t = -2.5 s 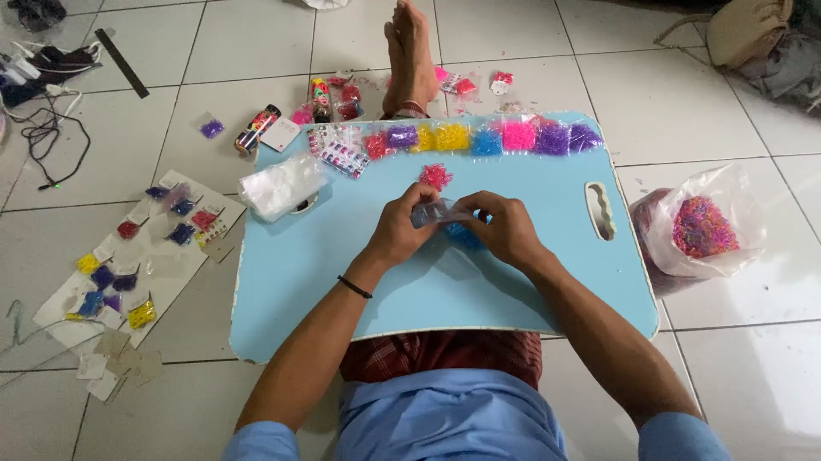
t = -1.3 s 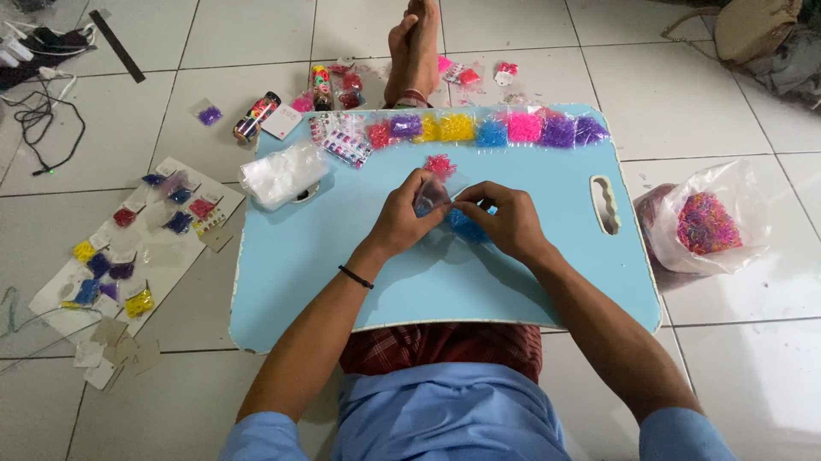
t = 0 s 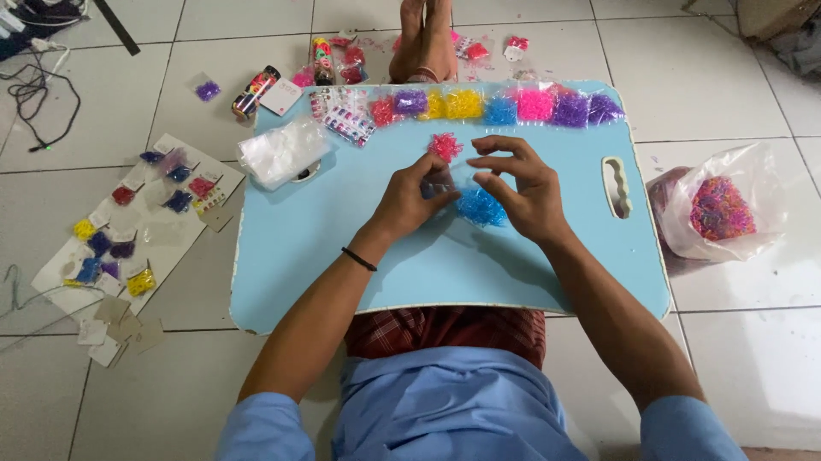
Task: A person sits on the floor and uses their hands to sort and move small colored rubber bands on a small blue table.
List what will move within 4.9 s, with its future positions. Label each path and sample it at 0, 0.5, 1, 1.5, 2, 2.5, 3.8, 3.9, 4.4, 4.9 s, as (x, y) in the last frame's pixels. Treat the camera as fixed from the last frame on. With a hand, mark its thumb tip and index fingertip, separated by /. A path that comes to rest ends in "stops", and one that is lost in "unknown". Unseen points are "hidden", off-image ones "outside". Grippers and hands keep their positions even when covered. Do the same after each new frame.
small clear plastic bag: (437, 186) (435, 180) (437, 184) (455, 188) (447, 191) (451, 194) (440, 186) stops
right hand: (475, 174)/(469, 162) (466, 198)/(457, 184) (472, 199)/(465, 192) (484, 182)/(475, 178) (466, 196)/(464, 195) (448, 218)/(442, 208) (491, 178)/(485, 172) stops

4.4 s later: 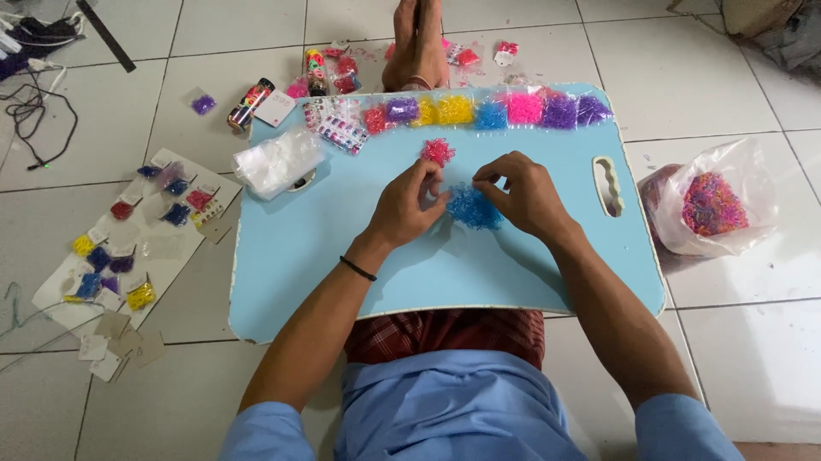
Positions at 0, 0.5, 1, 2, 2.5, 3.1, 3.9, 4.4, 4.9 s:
small clear plastic bag: (432, 191) (431, 192) (431, 193) (434, 195) (438, 198) (430, 189) (445, 204) stops
left hand: (449, 196)/(443, 181) (448, 196)/(442, 182) (449, 197)/(443, 183) (451, 199)/(445, 187) (451, 203)/(447, 190) (450, 194)/(440, 182) (454, 213)/(449, 193) stops
right hand: (482, 187)/(479, 178) (485, 186)/(477, 176) (482, 189)/(478, 179) (471, 184)/(470, 177) (462, 191)/(458, 182) (463, 199)/(455, 191) (460, 187)/(459, 189) (455, 196)/(450, 198) (450, 209)/(453, 210)

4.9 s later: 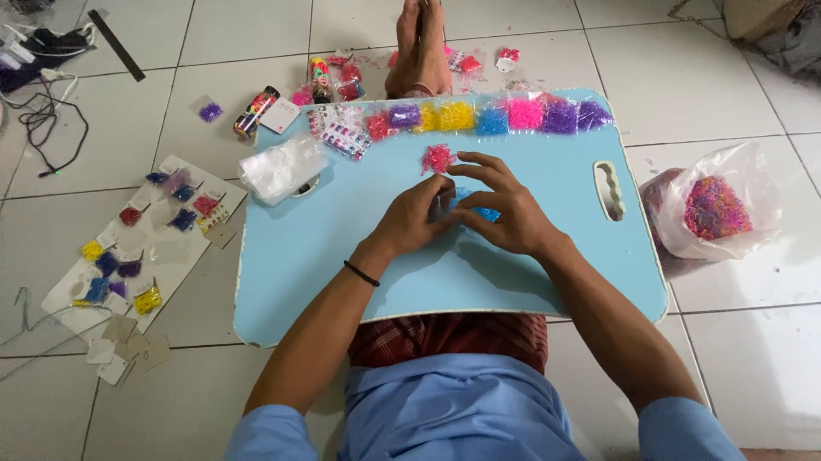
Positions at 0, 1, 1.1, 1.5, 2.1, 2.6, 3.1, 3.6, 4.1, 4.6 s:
left hand: (460, 215)/(452, 195) (450, 208)/(447, 189) (449, 208)/(447, 189) (450, 208)/(448, 189) (449, 208)/(448, 189) (453, 208)/(448, 189) (454, 212)/(448, 192) (452, 228)/(454, 198) (460, 223)/(459, 199) (441, 180)/(444, 182)
right hand: (452, 213)/(455, 214) (482, 199)/(477, 192) (483, 198)/(476, 190) (482, 196)/(478, 188) (484, 192)/(477, 186) (485, 183)/(481, 176) (462, 198)/(460, 194) (450, 226)/(437, 210) (456, 213)/(456, 217) (483, 190)/(474, 196)

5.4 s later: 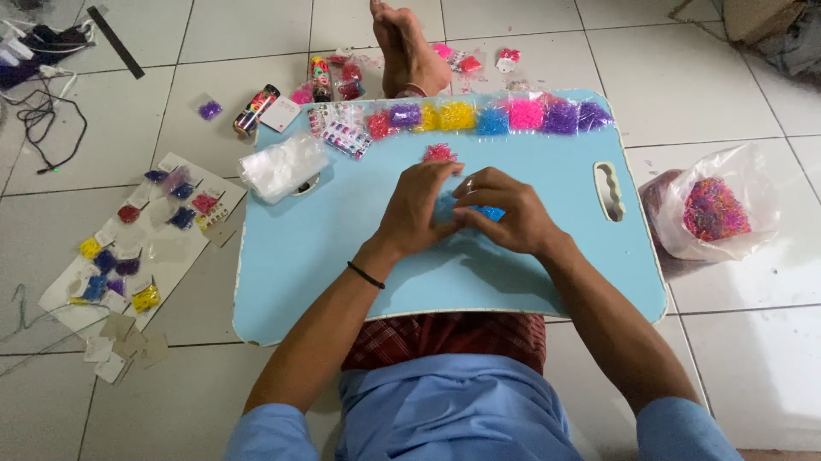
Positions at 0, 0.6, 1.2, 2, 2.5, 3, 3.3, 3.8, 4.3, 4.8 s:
small clear plastic bag: (445, 205) (448, 208) (445, 195) (435, 191) (436, 190) (437, 190) (438, 190) (445, 201) stops
left hand: (472, 220)/(463, 165) (464, 204)/(460, 179) (456, 191)/(453, 174) (448, 194)/(443, 171) (451, 195)/(446, 172) (452, 196)/(448, 173) (454, 195)/(449, 172) (462, 214)/(460, 184) (464, 218)/(462, 186) (465, 222)/(464, 188)
right hand: (457, 214)/(455, 209) (449, 223)/(443, 198) (482, 190)/(475, 179) (482, 200)/(469, 189) (479, 193)/(474, 186) (482, 195)/(477, 186) (483, 186)/(475, 177) (467, 190)/(459, 192) (464, 198)/(455, 200) (473, 200)/(460, 201)

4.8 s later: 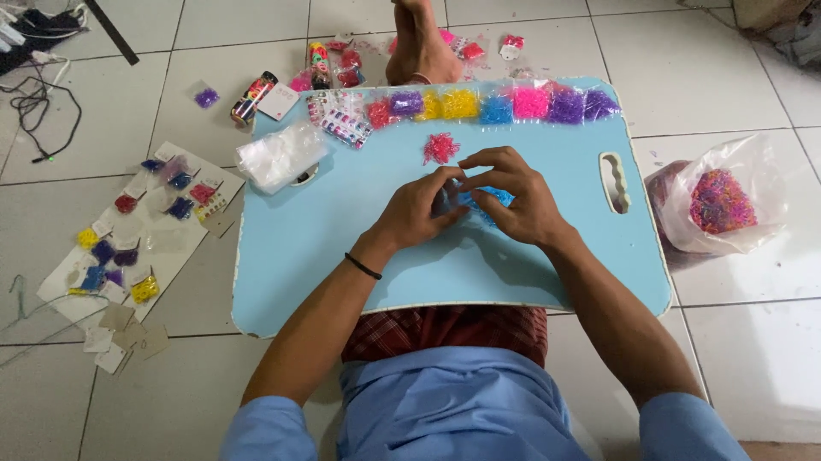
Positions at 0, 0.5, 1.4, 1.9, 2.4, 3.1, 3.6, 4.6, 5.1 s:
small clear plastic bag: (449, 195) (451, 195) (463, 192) (461, 191) (461, 194) (463, 195) (466, 191) (457, 197) (464, 196)
right hand: (475, 190)/(462, 192) (468, 195)/(466, 194) (471, 191)/(465, 188) (472, 195)/(470, 195) (470, 196)/(467, 190) (474, 188)/(476, 183) (495, 189)/(482, 168) (462, 202)/(458, 195) (479, 184)/(476, 190)

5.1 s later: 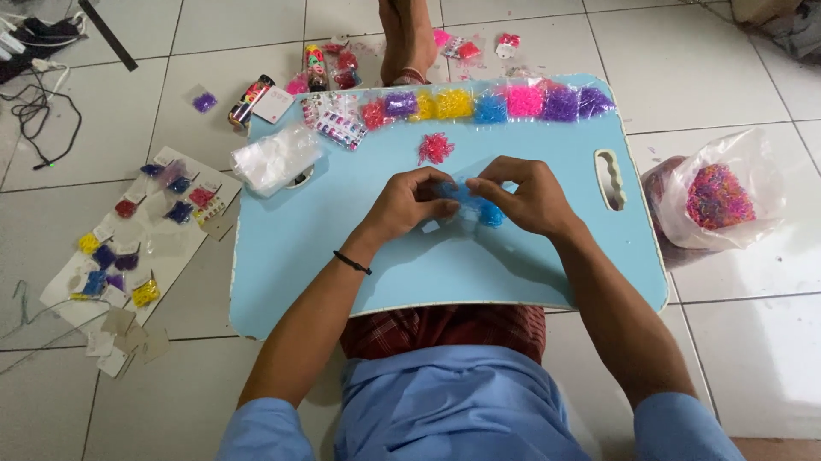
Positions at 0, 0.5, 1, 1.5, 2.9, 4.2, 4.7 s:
right hand: (474, 185)/(471, 190) (462, 200)/(458, 198) (467, 196)/(469, 202) (465, 200)/(461, 197) (466, 201)/(457, 186) (472, 180)/(462, 187) (479, 182)/(465, 186)

